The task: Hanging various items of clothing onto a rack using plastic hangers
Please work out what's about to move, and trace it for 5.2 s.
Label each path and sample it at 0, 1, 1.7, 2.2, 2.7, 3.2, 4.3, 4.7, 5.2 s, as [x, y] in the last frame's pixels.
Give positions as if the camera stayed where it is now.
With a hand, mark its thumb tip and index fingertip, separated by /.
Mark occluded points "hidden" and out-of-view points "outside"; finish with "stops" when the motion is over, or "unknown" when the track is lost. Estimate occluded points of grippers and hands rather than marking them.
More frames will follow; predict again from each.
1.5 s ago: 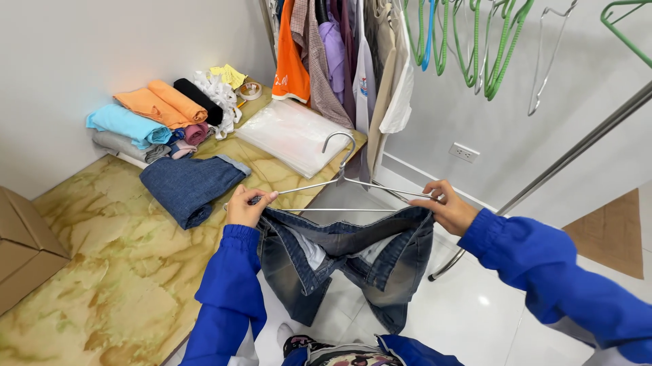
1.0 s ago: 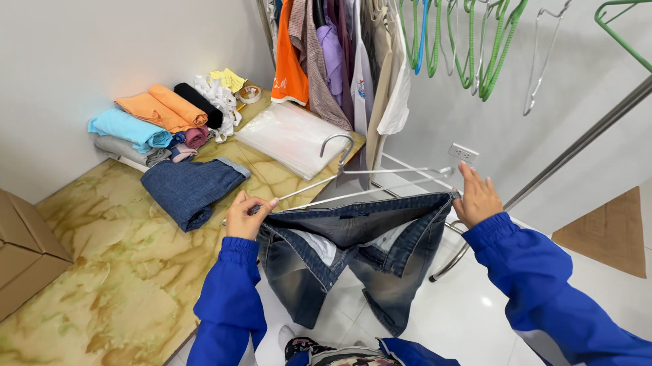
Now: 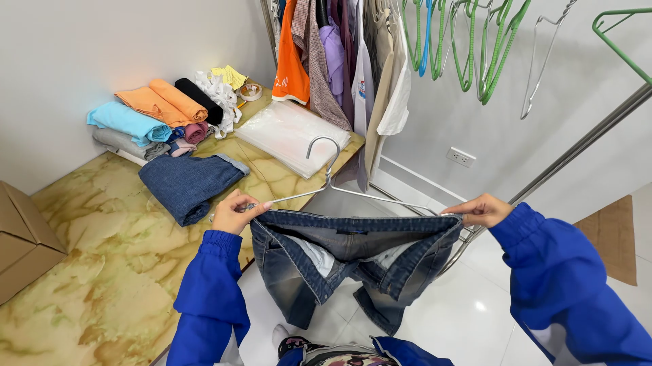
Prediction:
faded dark jeans: [351, 259] [365, 251] [420, 211] [445, 194] [441, 188] [412, 152] [389, 77] [388, 87] [392, 54]
silver metal hanger: [329, 189] [373, 178] [448, 104] [467, 64] [451, 57] [428, 40] [405, 0] stops
left hand: [270, 206]/[260, 206] [303, 178]/[277, 183] [395, 131]/[391, 130] [405, 92]/[399, 91] [413, 87]/[411, 93] [396, 82]/[385, 87] [382, 48]/[374, 51] [383, 62]/[372, 52] [373, 60]/[364, 62]
right hand: [462, 218]/[446, 211] [432, 196]/[441, 213] [477, 155]/[465, 159] [500, 119]/[481, 112] [481, 112]/[466, 104] [439, 83]/[436, 76] [400, 44]/[404, 34] [395, 50]/[399, 41] [396, 60]/[397, 53]

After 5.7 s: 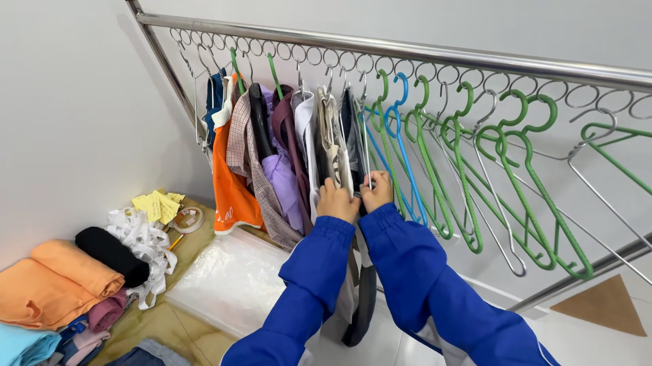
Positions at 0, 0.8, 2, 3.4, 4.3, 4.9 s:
faded dark jeans: [359, 203] [399, 298] stops
silver metal hanger: [365, 137] [376, 161] stops
blue denim shorts: [148, 356] [148, 356] outside outside [340, 349] outside
left hand: [354, 198]/[344, 204] [315, 322]/[316, 317] outside outside outside outside
right hand: [362, 186]/[368, 185] [398, 283]/[397, 270] outside outside outside outside

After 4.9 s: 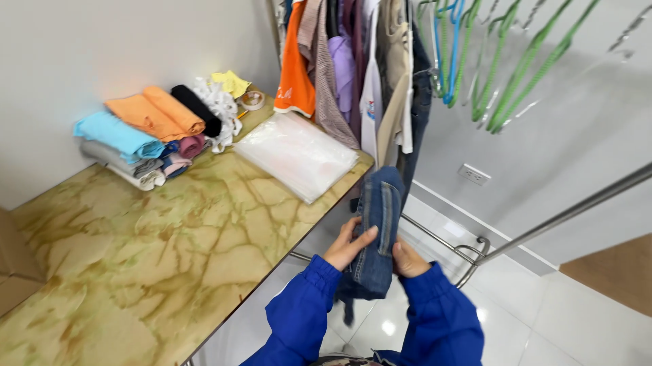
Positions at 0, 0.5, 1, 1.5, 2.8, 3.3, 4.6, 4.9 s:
blue denim shorts: [375, 236] [393, 238] [334, 251] [368, 234] [382, 210] [378, 207] [414, 202] [405, 186]
left hand: [377, 230]/[369, 219] [373, 234]/[360, 218] [316, 224]/[318, 216] [373, 254]/[361, 243] [316, 174]/[321, 165] [318, 165]/[321, 156] [362, 148]/[364, 140] [346, 150]/[348, 142]
right hand: [389, 238]/[372, 221] [390, 224]/[385, 217] [348, 260]/[348, 224] [405, 237]/[402, 231] [480, 144]/[483, 147] [466, 130]/[477, 125] [511, 127]/[528, 112] [499, 96]/[524, 96]

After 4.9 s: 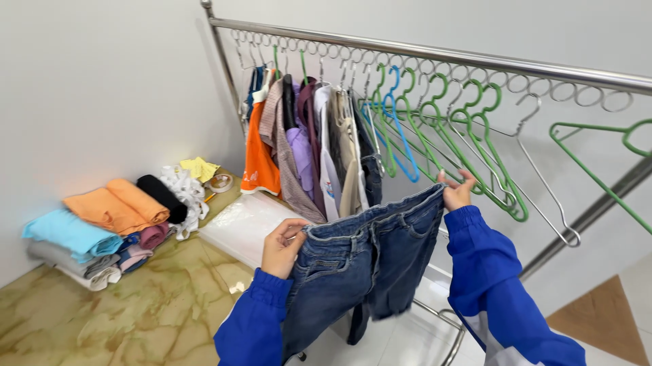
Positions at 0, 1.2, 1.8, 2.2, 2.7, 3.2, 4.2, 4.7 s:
blue denim shorts: [367, 259] [357, 259] [357, 254] [358, 261] [347, 255] [346, 261] [354, 310] [337, 350]
thin silver wire hanger: [423, 122] [423, 122] [428, 125] [420, 124] [421, 127] [416, 125] [417, 219] [286, 258]
left hand: [305, 231]/[306, 222] [295, 230]/[297, 223] [285, 227]/[285, 220] [296, 235]/[296, 229] [285, 238]/[285, 232] [285, 237]/[285, 232] [257, 239]/[241, 220] [231, 259]/[220, 252]
right hand: [436, 170]/[458, 167] [430, 176]/[422, 190] [444, 170]/[431, 183] [432, 167]/[416, 174] [425, 170]/[407, 174] [419, 167]/[404, 174] [479, 265]/[457, 289] [430, 282]/[438, 315]

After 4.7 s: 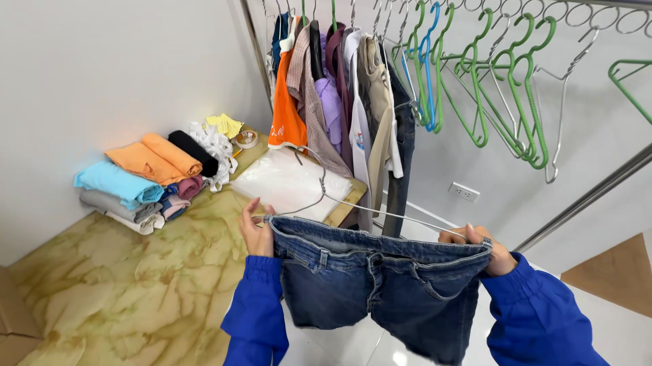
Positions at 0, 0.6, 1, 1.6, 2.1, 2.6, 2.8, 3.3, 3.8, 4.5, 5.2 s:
blue denim shorts: [375, 285] [374, 292] [362, 285] [347, 291] [354, 282] [356, 288] [350, 294] [362, 312] [375, 311] [384, 305] [394, 289]
thin silver wire hanger: [326, 201] [334, 234] [344, 207] [342, 210] [348, 208] [364, 219] [367, 223] [399, 257] [441, 253] [457, 251] [458, 247]
left hand: [269, 205]/[258, 200] [280, 210]/[268, 215] [257, 222]/[259, 228] [235, 234]/[254, 237] [243, 232]/[261, 234] [258, 230]/[272, 234] [258, 236]/[272, 236] [294, 256]/[308, 256] [333, 271]/[337, 279] [352, 248]/[359, 248] [338, 242]/[343, 243]
right hand: [470, 224]/[475, 255] [460, 290]/[440, 276] [446, 258]/[442, 256] [446, 260]/[435, 248] [455, 249]/[453, 234] [457, 258]/[445, 250] [426, 268]/[428, 256] [383, 253]/[405, 261] [425, 242]/[455, 253] [439, 241]/[468, 254] [438, 243]/[463, 252]

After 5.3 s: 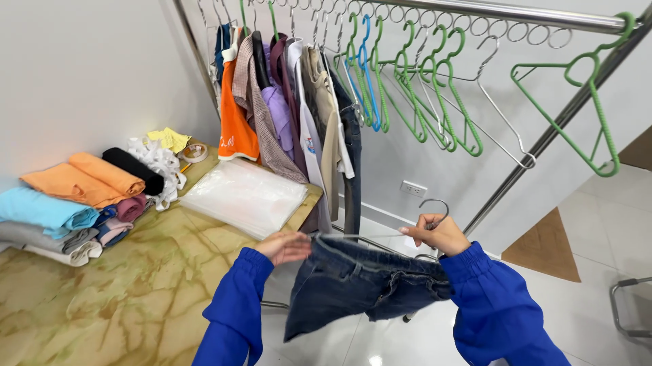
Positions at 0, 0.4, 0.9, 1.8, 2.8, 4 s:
blue denim shorts: [362, 283] [401, 289] [390, 280] [398, 202] [396, 211] [396, 211]
thin silver wire hanger: [418, 234] [395, 218] [424, 207] [395, 86] [404, 81] hidden
left hand: [302, 233]/[308, 238] [408, 226]/[408, 230] [420, 209]/[425, 203] [392, 114]/[384, 107] [367, 125]/[375, 121] [47, 292]/[57, 287]
right hand: [402, 231]/[418, 239] [403, 241]/[392, 218] [410, 245]/[427, 197] [411, 116]/[408, 113] [421, 126]/[425, 113] [159, 211]/[157, 206]

